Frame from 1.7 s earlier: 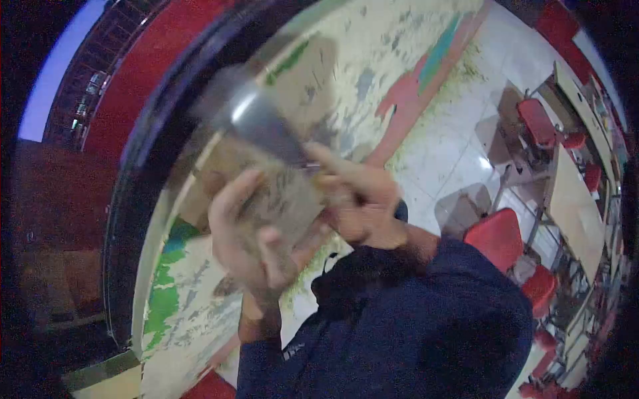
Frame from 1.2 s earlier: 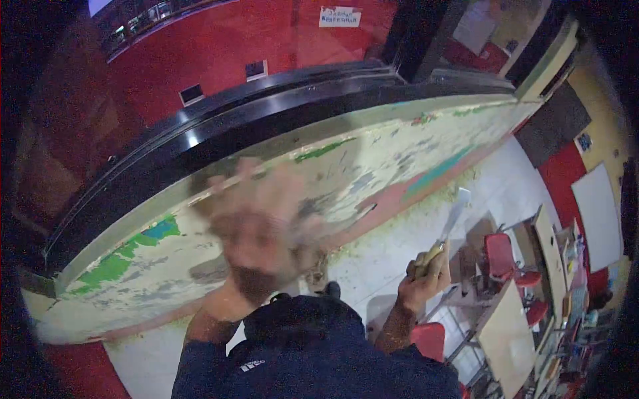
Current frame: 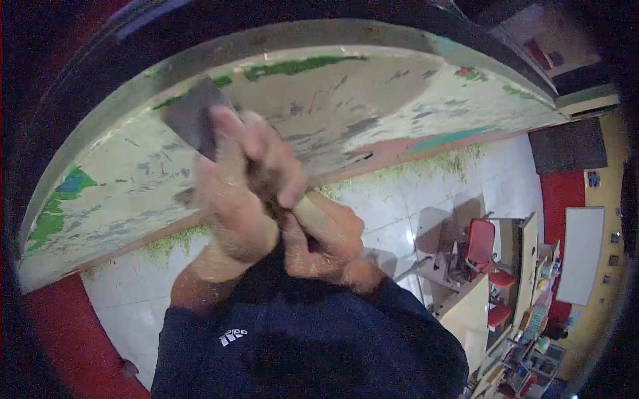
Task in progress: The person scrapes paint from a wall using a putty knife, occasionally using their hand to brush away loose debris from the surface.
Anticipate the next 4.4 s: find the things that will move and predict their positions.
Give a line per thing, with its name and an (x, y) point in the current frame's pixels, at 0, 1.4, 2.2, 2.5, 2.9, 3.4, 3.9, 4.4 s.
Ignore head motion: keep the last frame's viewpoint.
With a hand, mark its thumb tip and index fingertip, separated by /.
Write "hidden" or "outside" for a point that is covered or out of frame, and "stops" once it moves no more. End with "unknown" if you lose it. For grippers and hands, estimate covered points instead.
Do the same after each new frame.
metal putty knife with yellowish handle: (238, 162) (252, 163) (251, 185) (244, 170) (263, 188) (234, 170) (235, 164) (234, 183)
left hand: (218, 114)/(257, 159) (248, 103)/(273, 148) (235, 133)/(260, 176) (207, 89)/(233, 146) (246, 127)/(268, 181) (192, 102)/(226, 160) (202, 105)/(233, 164) (194, 130)/(227, 185)
right hand: (288, 209)/(282, 199) (299, 214)/(299, 205) (288, 225)/(290, 215) (279, 219)/(282, 209) (286, 227)/(289, 220) (265, 230)/(267, 225) (269, 227)/(280, 220) (265, 235)/(275, 235)

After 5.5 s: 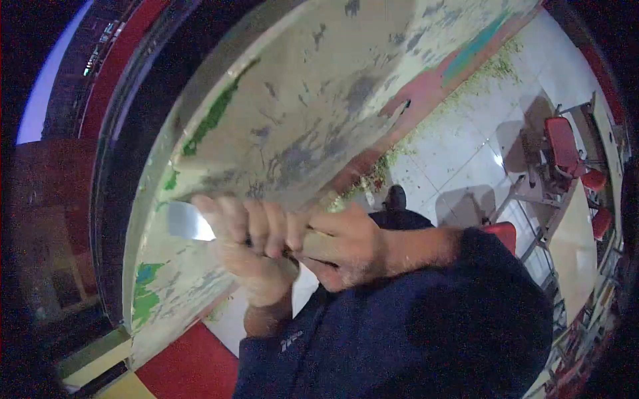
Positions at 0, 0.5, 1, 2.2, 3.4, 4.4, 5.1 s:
metal putty knife with yellowish handle: (245, 231) (213, 224) (245, 222) (230, 211) (242, 204) (244, 213) (263, 225)
left hand: (189, 202)/(237, 235) (160, 209)/(197, 237) (187, 204)/(236, 230) (170, 190)/(218, 217) (181, 176)/(233, 214) (207, 186)/(245, 219) (194, 187)/(245, 223)
right hand: (302, 261)/(303, 253) (287, 259)/(289, 253) (304, 250)/(310, 245) (295, 244)/(292, 234) (302, 237)/(297, 229) (297, 253)/(306, 244) (305, 252)/(309, 243)

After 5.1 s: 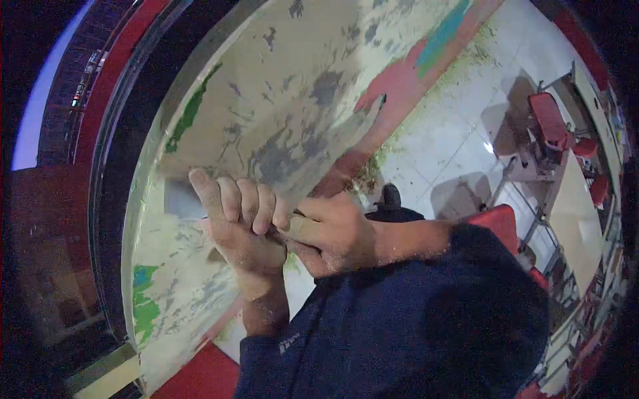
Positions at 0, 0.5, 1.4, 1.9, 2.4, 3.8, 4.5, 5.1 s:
metal putty knife with yellowish handle: (240, 211) (210, 210) (466, 66) (489, 42) (485, 34) (486, 60) (322, 145) (258, 176)
left hand: (176, 178)/(222, 208) (149, 189)/(191, 211) (344, 138)/(324, 95) (328, 130)/(333, 124) (277, 125)/(252, 86) (331, 62)/(306, 28) (261, 132)/(301, 100) (197, 160)/(233, 155)
right hand: (285, 239)/(287, 228) (264, 239)/(266, 229) (487, 99)/(471, 77) (505, 66)/(490, 46) (497, 60)/(480, 39) (500, 83)/(485, 63) (366, 170)/(348, 149) (307, 201)/(290, 181)

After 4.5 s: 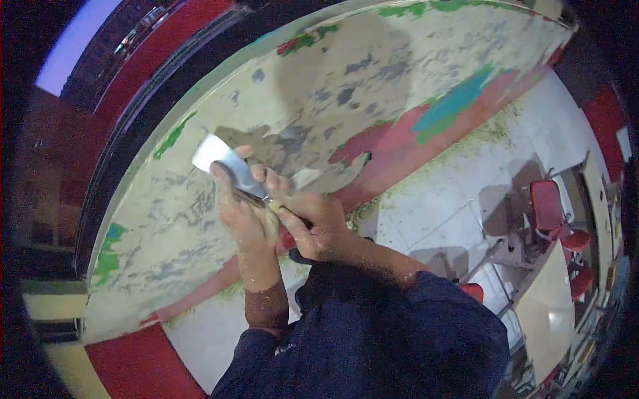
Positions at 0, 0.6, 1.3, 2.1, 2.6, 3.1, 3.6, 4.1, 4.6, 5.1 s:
metal putty knife with yellowish handle: (252, 188) (205, 195) (189, 204) (190, 195) (201, 193) (210, 197) (203, 184) (207, 182) (220, 184) (220, 182)
left hand: (209, 168)/(246, 150) (171, 171)/(192, 176) (163, 173)/(186, 189) (168, 164)/(188, 182) (183, 159)/(199, 176) (185, 159)/(204, 179) (182, 151)/(201, 172) (179, 151)/(195, 159) (191, 148)/(209, 162) (196, 141)/(216, 163)
right hand: (284, 215)/(274, 196) (234, 225)/(225, 206) (220, 235)/(217, 225) (217, 234)/(214, 221) (225, 224)/(222, 212) (230, 231)/(227, 217) (230, 228)/(227, 213) (229, 225)/(229, 212) (241, 225)/(239, 213) (241, 218)/(238, 200)

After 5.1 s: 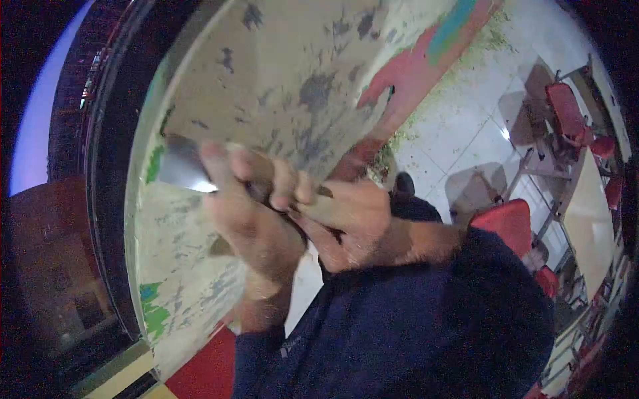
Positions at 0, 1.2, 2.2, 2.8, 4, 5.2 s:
metal putty knife with yellowish handle: (250, 188) (268, 185) (247, 157) (248, 185) (220, 190) (245, 181)
left hand: (189, 147)/(233, 165) (212, 139)/(252, 168) (183, 109)/(229, 133) (194, 150)/(237, 178) (174, 203)/(184, 148) (205, 153)/(246, 176)
right hand: (295, 219)/(283, 200) (306, 215)/(299, 201) (302, 199)/(291, 174) (304, 224)/(302, 213) (288, 219)/(283, 210) (305, 205)/(293, 196)

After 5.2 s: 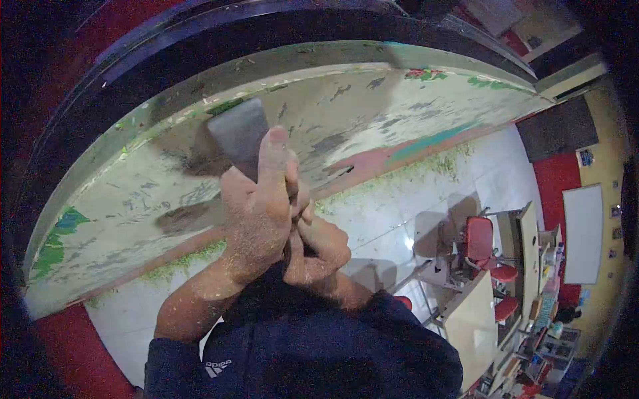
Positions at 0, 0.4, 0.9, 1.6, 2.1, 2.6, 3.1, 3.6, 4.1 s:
metal putty knife with yellowish handle: (270, 180) (268, 186) (263, 161) (282, 167) (279, 179) (268, 180) (253, 168) (377, 175) (301, 209)
left hand: (276, 138)/(287, 179) (277, 135)/(281, 171) (274, 118)/(282, 162) (300, 166)/(295, 152) (263, 141)/(281, 153) (274, 150)/(281, 175) (246, 117)/(263, 173) (298, 181)/(280, 133) (198, 229)/(177, 184)
right hand: (294, 226)/(289, 214) (290, 226)/(287, 213) (294, 213)/(292, 207) (291, 221)/(298, 223) (293, 222)/(306, 212) (289, 229)/(291, 227) (282, 214)/(279, 219) (381, 217)/(376, 184) (336, 236)/(332, 208)

